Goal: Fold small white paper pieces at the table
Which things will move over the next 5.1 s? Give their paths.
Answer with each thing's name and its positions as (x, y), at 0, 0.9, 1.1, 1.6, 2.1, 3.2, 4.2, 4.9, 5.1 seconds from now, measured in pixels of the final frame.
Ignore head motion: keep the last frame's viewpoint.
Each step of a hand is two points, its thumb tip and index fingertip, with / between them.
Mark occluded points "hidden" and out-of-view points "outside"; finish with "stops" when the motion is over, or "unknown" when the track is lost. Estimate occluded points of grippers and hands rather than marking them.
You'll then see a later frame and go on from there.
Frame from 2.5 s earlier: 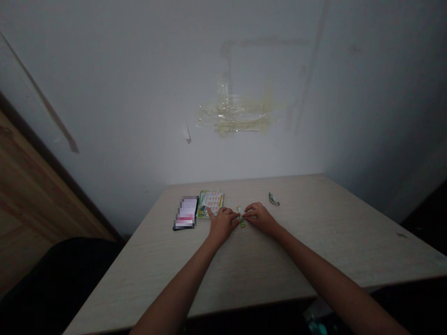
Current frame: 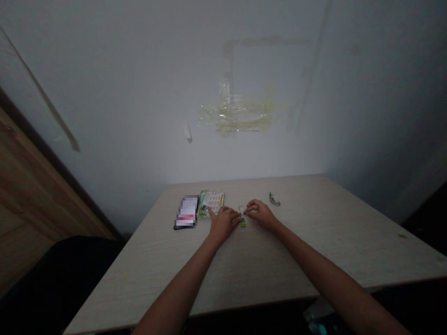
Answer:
right hand: (247, 213)/(248, 207) (245, 218)/(247, 212) (245, 220)/(247, 214) (246, 224)/(247, 220) (247, 221)/(249, 215) (246, 222)/(249, 216) (246, 219)/(249, 215) (246, 209)/(248, 207) (246, 209)/(247, 206)

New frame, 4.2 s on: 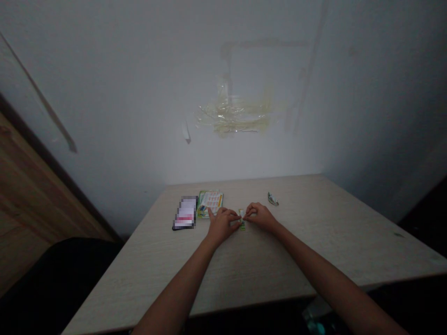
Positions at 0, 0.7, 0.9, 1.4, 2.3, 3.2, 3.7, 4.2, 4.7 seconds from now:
right hand: (245, 219)/(247, 215) (245, 210)/(246, 208) (245, 209)/(246, 207) (246, 210)/(247, 207) (246, 219)/(245, 217) (246, 223)/(245, 220) (245, 223)/(247, 218) (246, 221)/(247, 217) (245, 216)/(246, 214)

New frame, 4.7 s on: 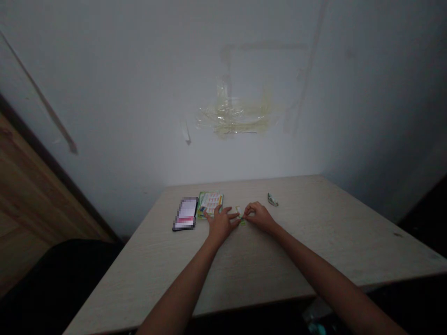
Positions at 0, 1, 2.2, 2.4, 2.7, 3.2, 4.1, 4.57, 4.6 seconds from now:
right hand: (245, 217)/(246, 215) (246, 215)/(244, 214) (247, 212)/(241, 208) (247, 212)/(241, 208) (247, 213)/(242, 210) (247, 216)/(244, 215) (250, 223)/(246, 223) (248, 226)/(246, 227) (248, 226)/(246, 227)

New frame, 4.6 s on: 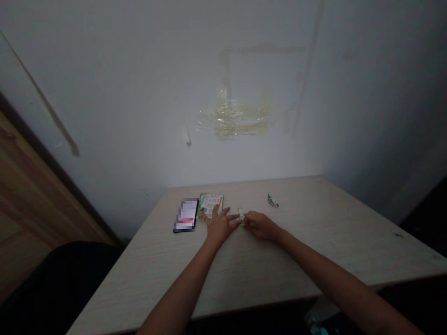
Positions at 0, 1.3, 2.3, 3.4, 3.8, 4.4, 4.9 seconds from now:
right hand: (249, 228)/(247, 229) (244, 222)/(240, 215) (245, 218)/(244, 216) stops

